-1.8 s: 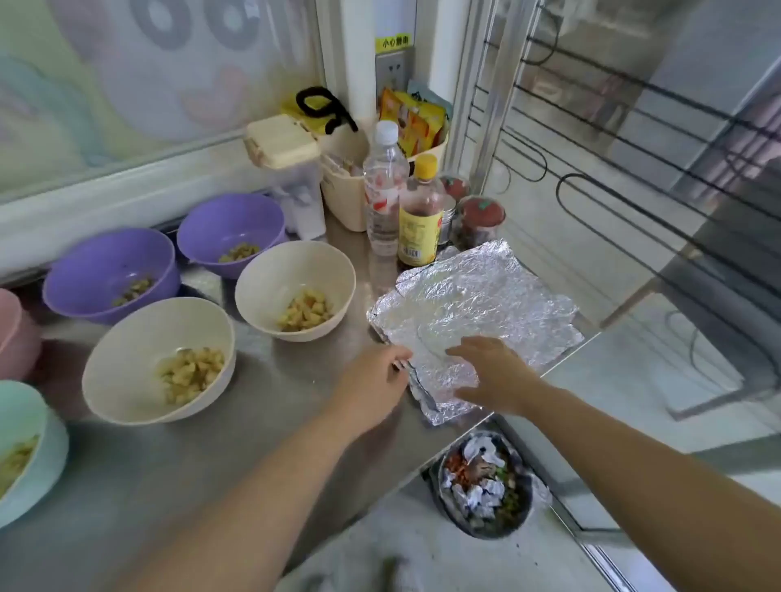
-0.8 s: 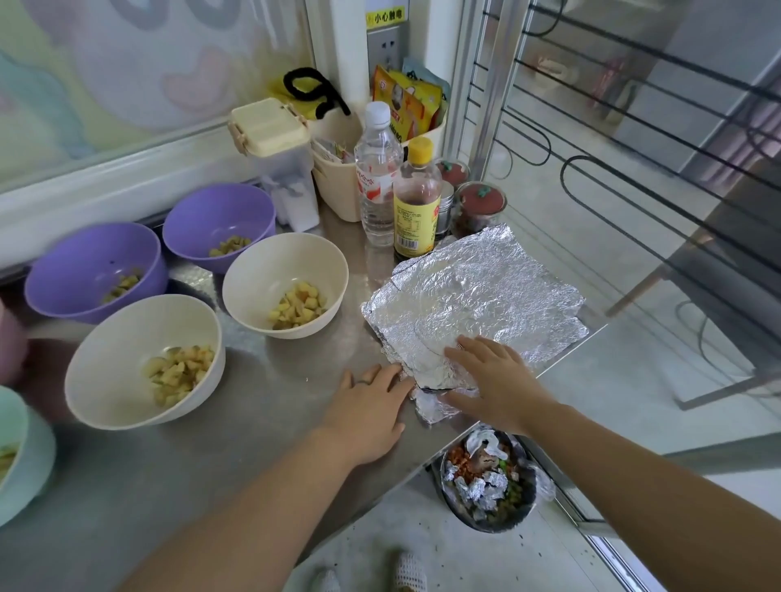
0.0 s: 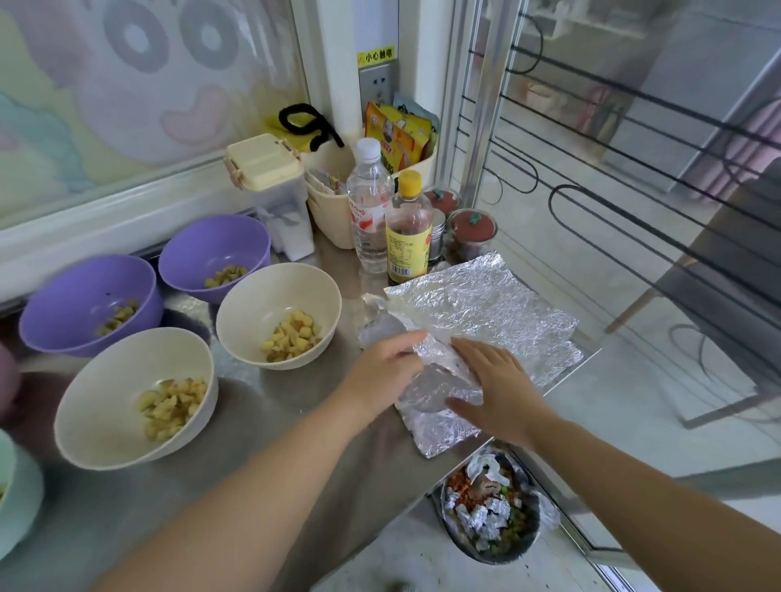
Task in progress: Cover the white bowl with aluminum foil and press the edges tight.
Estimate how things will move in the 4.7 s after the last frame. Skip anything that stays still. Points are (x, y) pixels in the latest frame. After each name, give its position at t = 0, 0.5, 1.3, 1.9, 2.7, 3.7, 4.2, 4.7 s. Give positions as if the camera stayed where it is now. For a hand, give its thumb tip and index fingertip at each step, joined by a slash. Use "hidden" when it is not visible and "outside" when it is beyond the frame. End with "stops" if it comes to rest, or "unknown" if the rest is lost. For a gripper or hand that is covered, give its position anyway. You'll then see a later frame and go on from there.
aluminum foil sheet: (470, 320) (438, 325) (419, 332) (332, 358) (302, 399) (315, 432) (318, 437) (327, 431)
white bowl with diced food: (278, 316) (278, 316) (314, 383) (300, 427) hidden hidden hidden hidden
left hand: (421, 363)/(432, 331) (349, 336)/(348, 310) (320, 446)/(339, 435) (259, 367)/(216, 328) (326, 425)/(291, 369) (299, 429)/(288, 373) (293, 411)/(287, 367) (292, 373)/(294, 335)
right hand: (438, 404)/(451, 341) (480, 346)/(489, 369) (453, 363)/(440, 364) (377, 438)/(339, 404) (314, 375)/(305, 335) (308, 414)/(311, 363) (305, 394)/(323, 344) (311, 378)/(309, 342)

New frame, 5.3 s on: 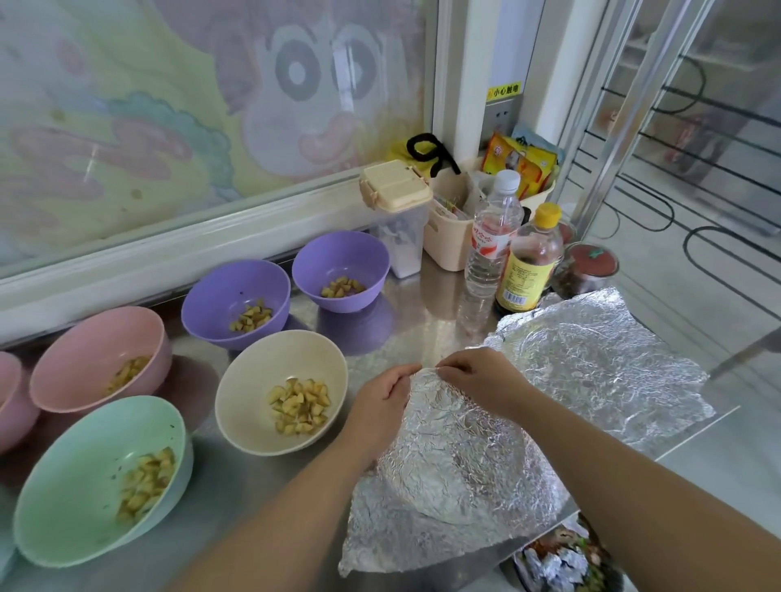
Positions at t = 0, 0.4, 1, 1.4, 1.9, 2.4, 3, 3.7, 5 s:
aluminum foil sheet: (451, 452) (449, 452) (446, 447) (448, 443) (451, 458) (439, 455) (440, 457) (436, 464) (435, 477)
white bowl with diced food: hidden hidden (447, 442) (448, 442) (451, 459) (438, 455) (440, 457) (435, 463) (435, 477)
left hand: (408, 381)/(426, 371) (400, 386)/(416, 374) (419, 383)/(428, 359) (393, 389)/(406, 375) (378, 421)/(370, 386) (402, 394)/(413, 372) (378, 408)/(396, 391) (406, 390)/(423, 373) (399, 401)/(415, 391)
right hand: (440, 373)/(437, 377) (437, 369)/(430, 366) (453, 406)/(464, 368) (481, 383)/(469, 368) (446, 354)/(435, 345) (482, 428)/(480, 397) (489, 413)/(474, 386) (500, 443)/(499, 410) (434, 398)/(422, 401)

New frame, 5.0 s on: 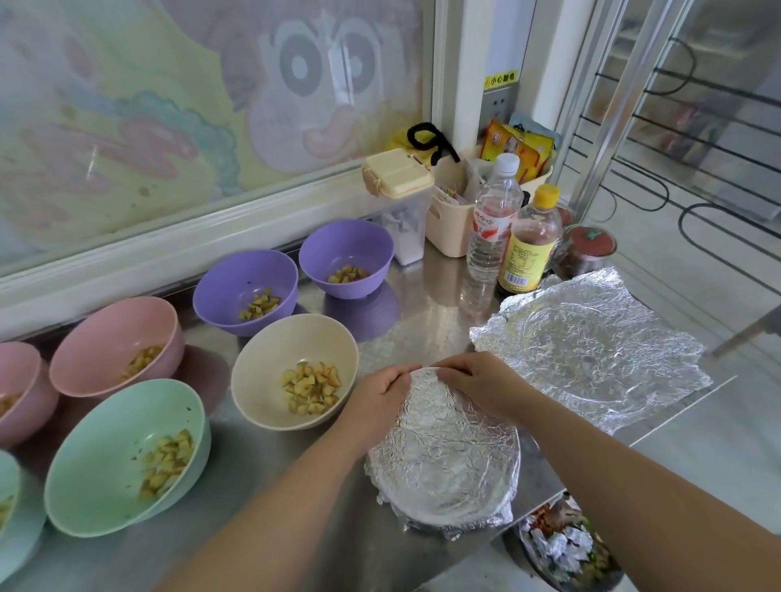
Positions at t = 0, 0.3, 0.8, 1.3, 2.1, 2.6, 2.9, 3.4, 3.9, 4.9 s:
left hand: (408, 379)/(422, 369) (409, 380)/(424, 377) (407, 379)/(413, 367) (420, 366)/(421, 354) (406, 378)/(412, 376) (425, 377)/(421, 371) (422, 376)/(425, 368) (427, 375)/(431, 372) (427, 382)/(417, 354) (416, 383)/(428, 374)
right hand: (441, 374)/(430, 378) (438, 377)/(427, 381) (425, 377)/(421, 378) (445, 374)/(443, 382) (432, 378)/(428, 378) (429, 380)/(427, 380) (455, 378)/(453, 374) (442, 376)/(435, 378) (436, 378)/(428, 376) (443, 378)/(437, 377)

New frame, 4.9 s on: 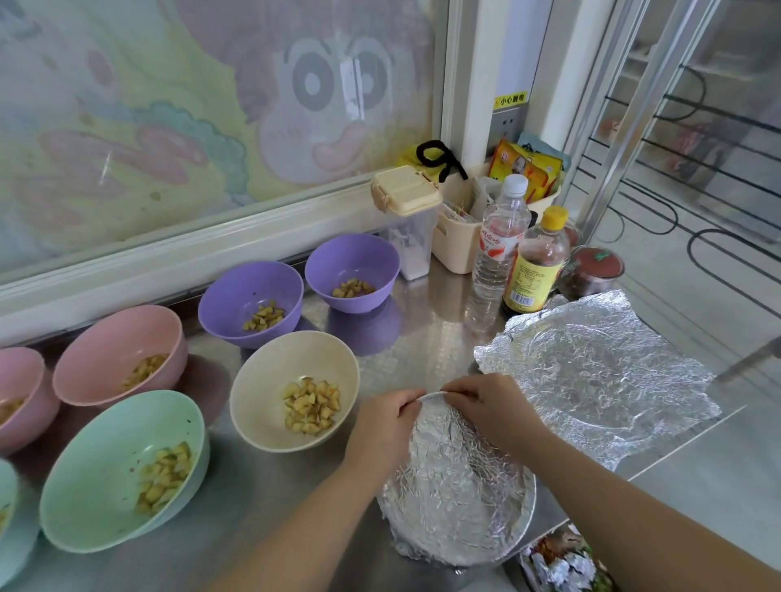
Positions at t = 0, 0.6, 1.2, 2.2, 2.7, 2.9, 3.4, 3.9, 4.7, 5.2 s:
aluminum foil sheet: (455, 481) (452, 483) (445, 480) (449, 480) (444, 466) stops
white bowl with diced food: (455, 483) (452, 485) (445, 483) (449, 482) (444, 468) stops
left hand: (419, 402)/(431, 394) (426, 403)/(436, 410) (431, 396)/(443, 393) (419, 395)/(425, 388) (418, 386)/(421, 373) (410, 394)/(415, 380) (415, 390)/(426, 385) (423, 393)/(431, 393) (407, 392)/(412, 377) (412, 393)/(421, 384)
right hand: (446, 398)/(440, 396) (451, 399)/(445, 406) (457, 398)/(450, 403) (429, 397)/(421, 394) (451, 383)/(445, 388) (455, 393)/(453, 382) (441, 389)/(434, 391) (432, 394)/(425, 392) (454, 388)/(462, 397) (441, 390)/(438, 391)

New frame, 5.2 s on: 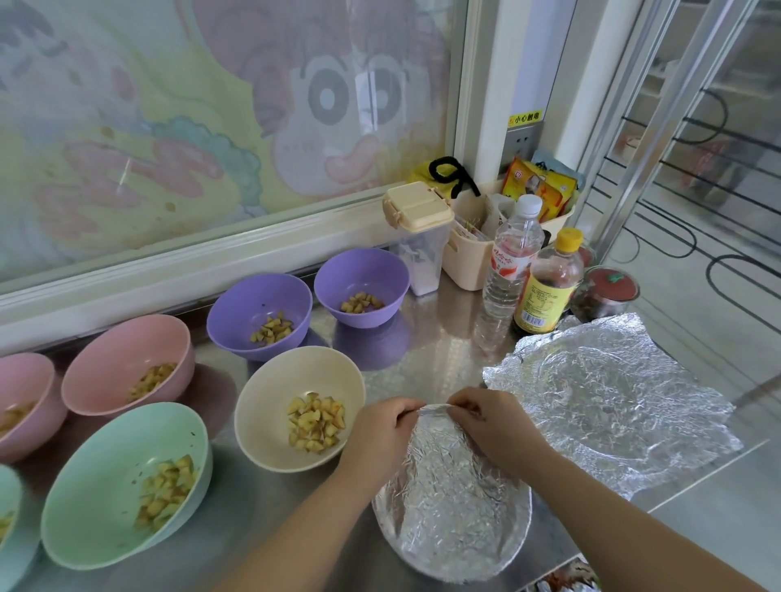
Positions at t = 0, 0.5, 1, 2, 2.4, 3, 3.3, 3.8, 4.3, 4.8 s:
left hand: (418, 413)/(428, 404) (431, 411)/(436, 414) (434, 409)/(431, 417) (414, 413)/(426, 416) (427, 412)/(426, 406) (415, 414)/(411, 441) (420, 410)/(420, 435) (428, 406)/(440, 419) (430, 406)/(437, 409) (431, 401)/(437, 409)
right hand: (448, 411)/(445, 412) (439, 414)/(437, 415) (440, 416)/(439, 419) (437, 413)/(433, 415) (434, 417)/(430, 418) (456, 406)/(454, 412) (451, 407)/(450, 414) (438, 407)/(436, 413) (431, 411)/(440, 423) (432, 401)/(468, 418)

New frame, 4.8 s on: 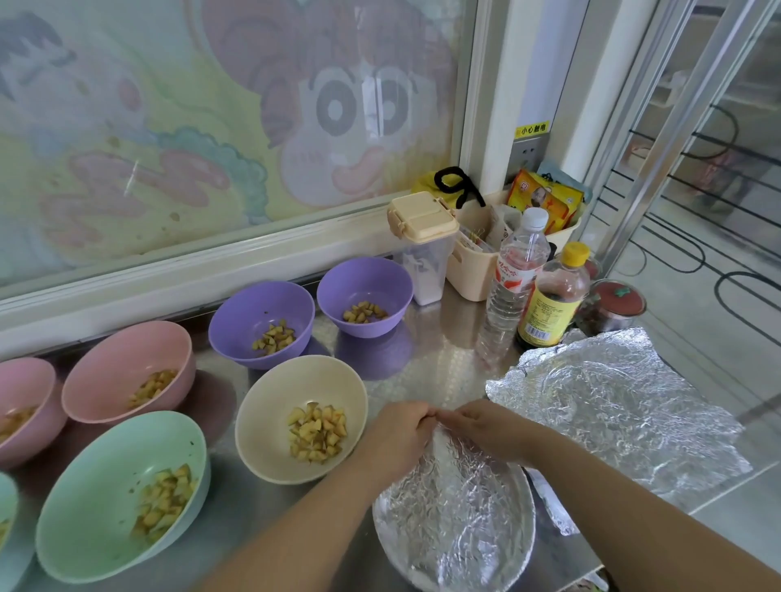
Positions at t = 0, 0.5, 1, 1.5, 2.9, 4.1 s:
aluminum foil sheet: (453, 510) (460, 497) (467, 487) (461, 466) stops
white bowl with diced food: (453, 513) (460, 500) (467, 490) (461, 469) stops
left hand: (433, 416)/(439, 423) (457, 584)/(456, 458) (448, 587)/(471, 474) (410, 521)/(385, 471) (385, 454)/(441, 475) (367, 434)/(447, 462)
right hand: (434, 416)/(470, 434) (468, 434)/(465, 399) (499, 424)/(483, 419) (409, 498)/(447, 380) (406, 511)/(441, 386) (403, 500)/(445, 385)

